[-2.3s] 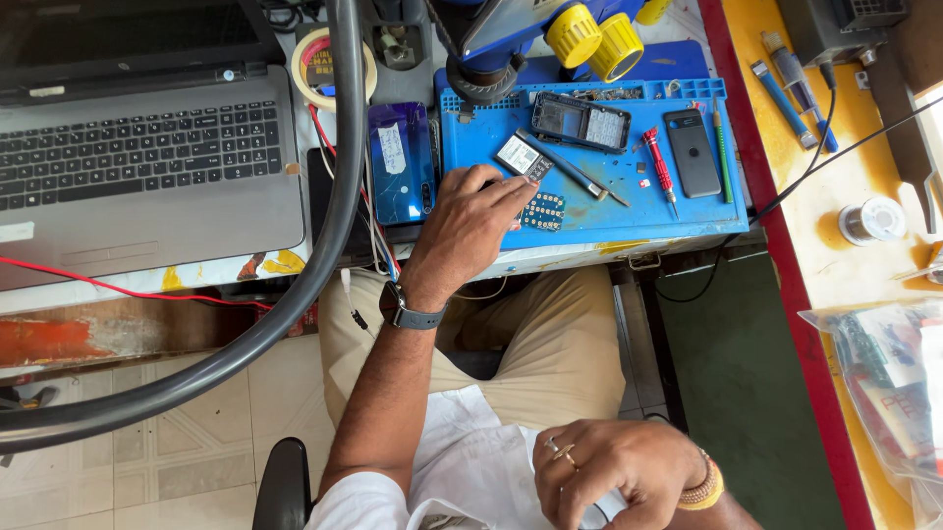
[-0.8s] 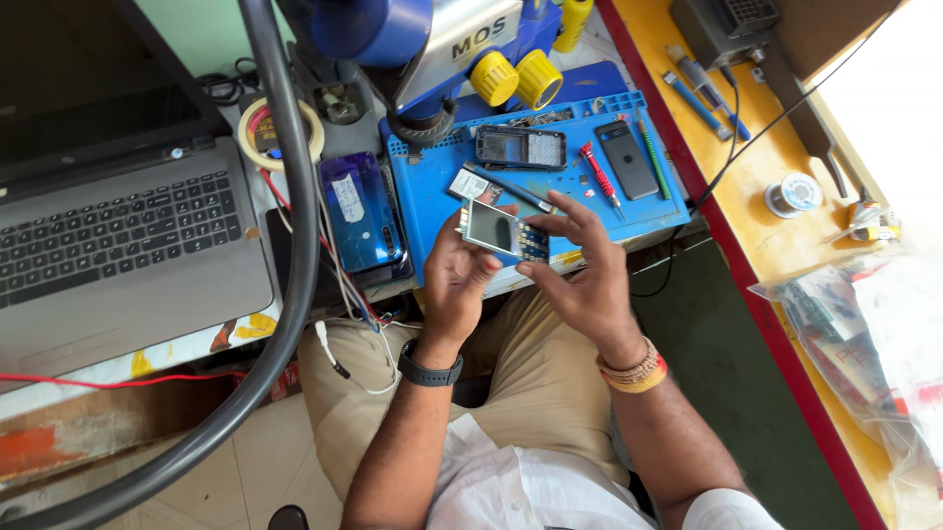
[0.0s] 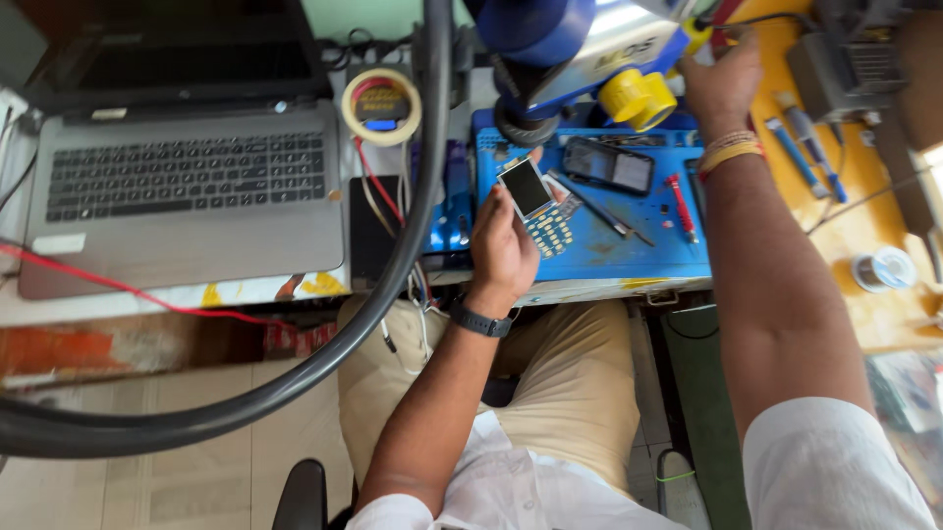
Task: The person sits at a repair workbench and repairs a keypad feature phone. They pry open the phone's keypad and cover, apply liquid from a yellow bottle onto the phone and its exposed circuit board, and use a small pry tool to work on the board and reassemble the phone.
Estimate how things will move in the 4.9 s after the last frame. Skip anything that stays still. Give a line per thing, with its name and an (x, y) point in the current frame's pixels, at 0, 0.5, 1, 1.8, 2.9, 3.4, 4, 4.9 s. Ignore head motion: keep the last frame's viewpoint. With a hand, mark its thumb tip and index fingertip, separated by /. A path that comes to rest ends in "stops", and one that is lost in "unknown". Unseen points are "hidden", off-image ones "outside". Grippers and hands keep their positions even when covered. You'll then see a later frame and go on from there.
yellow squeeze bottle with black nozzle: (695, 37) (700, 35) (777, 82) (628, 319) (599, 298) (599, 300) (598, 301) (608, 294)
left hand: (494, 184)/(533, 156) (495, 183)/(530, 153) (493, 180)/(530, 151) (488, 170)/(542, 183) (481, 172)/(539, 186) (481, 176)/(533, 179) stops
right hand: (672, 45)/(729, 14) (680, 37)/(708, 19) (790, 64)/(812, 51) (605, 304)/(629, 284) (576, 288)/(604, 265) (576, 288)/(603, 267) (576, 289)/(601, 267) (587, 279)/(612, 257)

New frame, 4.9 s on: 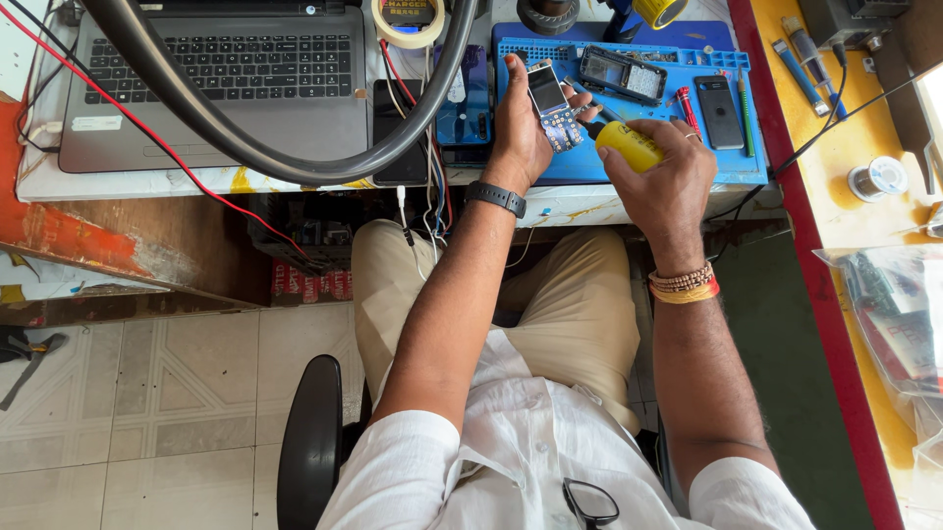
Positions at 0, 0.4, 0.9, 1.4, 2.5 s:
yellow squeeze bottle with black nozzle: (628, 147) (632, 152) (640, 160) (636, 169) (623, 155)
right hand: (607, 148)/(631, 126) (610, 153)/(637, 132) (618, 164)/(646, 140) (616, 174)/(640, 150) (599, 160)/(627, 135)

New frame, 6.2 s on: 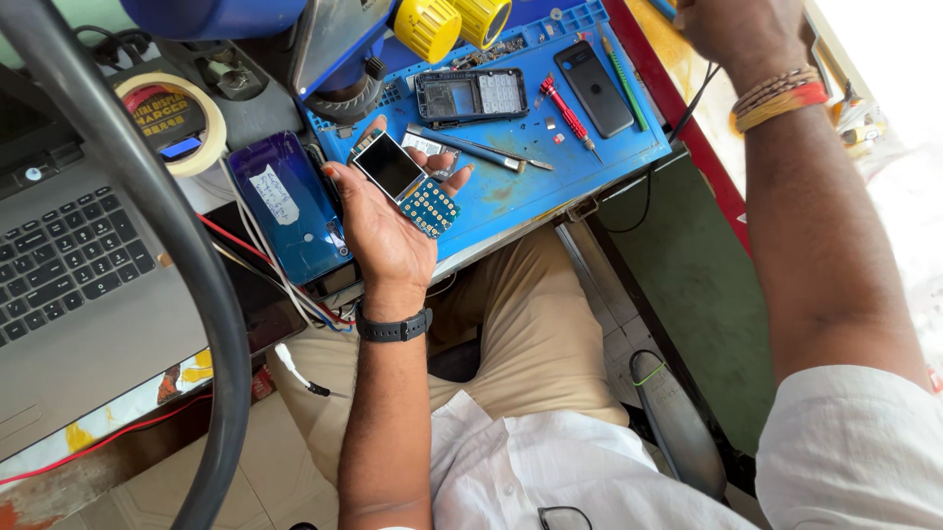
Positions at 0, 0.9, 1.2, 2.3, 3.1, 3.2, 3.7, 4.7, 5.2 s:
small blue-handled brush tool: (666, 10) outside outside (457, 205) (442, 221) (452, 198) (456, 186) (451, 176) (481, 202)
left hand: (317, 174)/(375, 116) (327, 170)/(379, 112) (330, 168)/(381, 117) (325, 173)/(351, 122) (323, 174)/(354, 122) (320, 176)/(348, 121) (326, 168)/(349, 116) (330, 172)/(357, 115) (329, 173)/(362, 108)
right hand: (689, 1)/(696, 3) (667, 21)/(674, 12) outside (458, 204)/(469, 188) (441, 218)/(453, 201) (457, 197)/(468, 184) (455, 182)/(469, 167) (450, 175)/(461, 161) (477, 200)/(488, 183)

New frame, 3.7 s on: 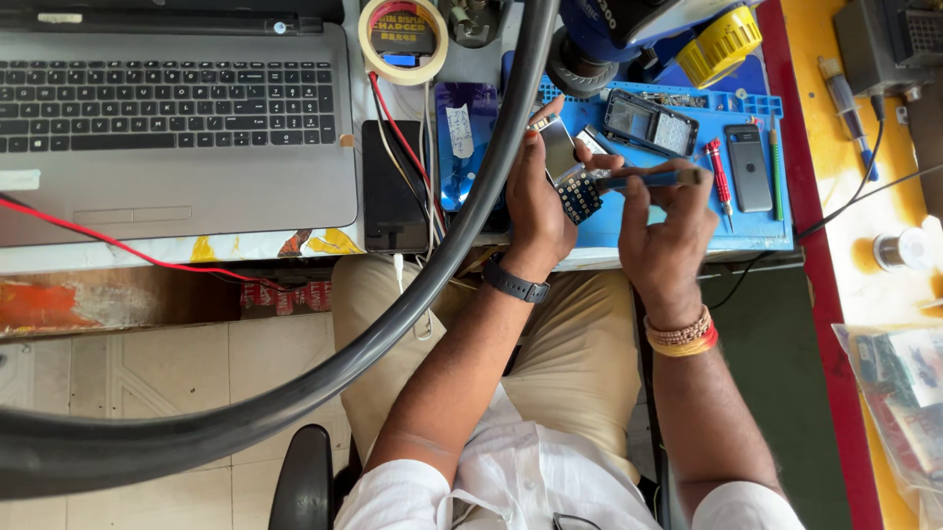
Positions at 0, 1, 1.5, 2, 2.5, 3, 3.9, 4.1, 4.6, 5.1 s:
small blue-handled brush tool: (642, 180) (640, 171) (654, 203) (639, 225) (633, 229) (636, 230) (637, 214) (635, 218) (652, 213) (645, 213)
left hand: (529, 123)/(561, 92) (527, 128)/(564, 95) (527, 128)/(567, 92) (530, 131)/(573, 102) stops
right hand: (630, 180)/(653, 172) (625, 173)/(646, 165) (636, 203)/(660, 192) (614, 216)/(634, 209) (607, 228)/(630, 220) (611, 227)/(630, 221) (608, 210)/(632, 202) (605, 214)/(626, 205) (623, 204)/(644, 199) (616, 204)/(636, 201)

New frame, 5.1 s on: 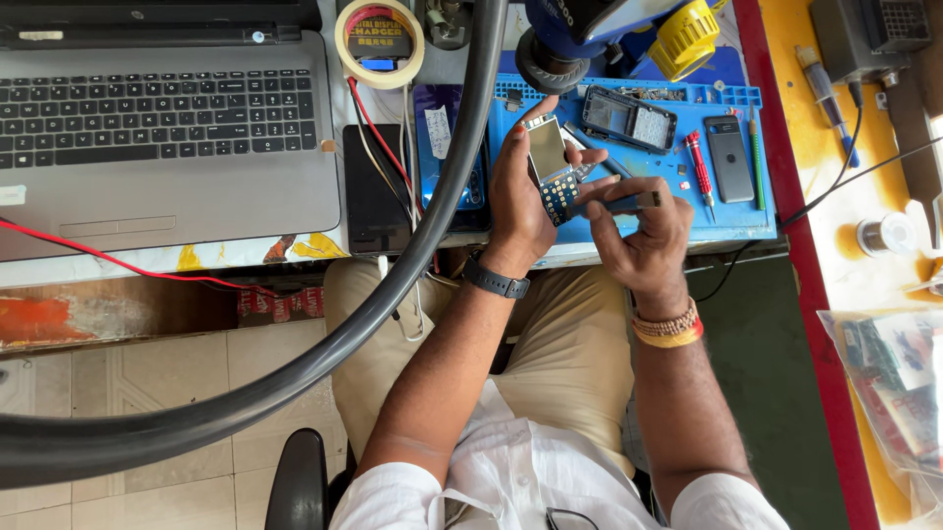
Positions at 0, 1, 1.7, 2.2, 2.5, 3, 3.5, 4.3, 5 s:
small blue-handled brush tool: (619, 205) (631, 196) (633, 204) (611, 212) (615, 206) (613, 206) (633, 195) (611, 226) (628, 208)
right hand: (590, 197)/(609, 193) (610, 185)/(627, 182) (613, 196)/(641, 184) (583, 207)/(602, 203) (585, 201)/(605, 195) (585, 203)/(605, 197) (604, 188)/(624, 180) (589, 222)/(609, 220) (605, 212)/(624, 211)

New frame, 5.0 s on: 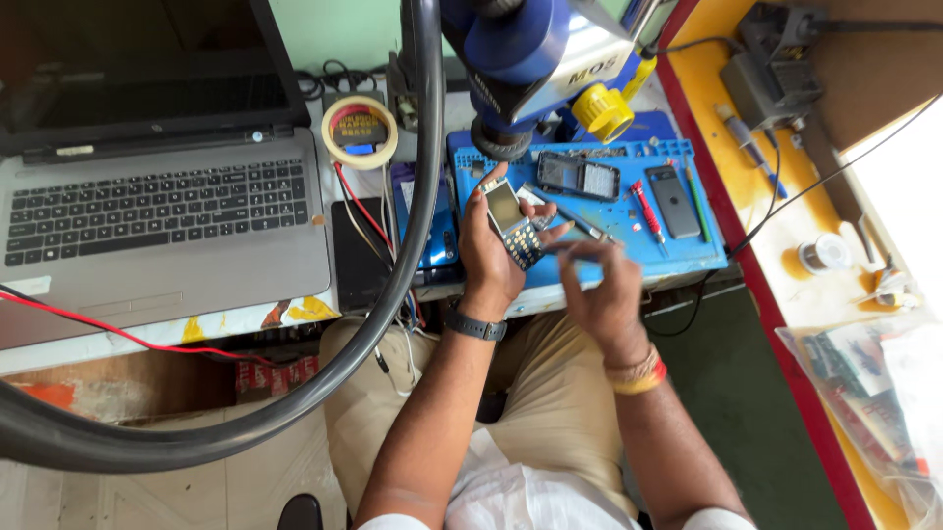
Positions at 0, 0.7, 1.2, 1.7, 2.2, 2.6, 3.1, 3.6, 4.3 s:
small blue-handled brush tool: (578, 250) (581, 249) (576, 245) (571, 256) (570, 265) (564, 275) (564, 264) (588, 247) (573, 272)
right hand: (560, 255)/(574, 253) (564, 246)/(577, 240) (554, 241)/(572, 234) (548, 246)/(568, 244) (545, 249)/(560, 252) (538, 260)/(557, 262) (536, 257)/(557, 255) (563, 240)/(578, 240) (552, 264)/(566, 268)

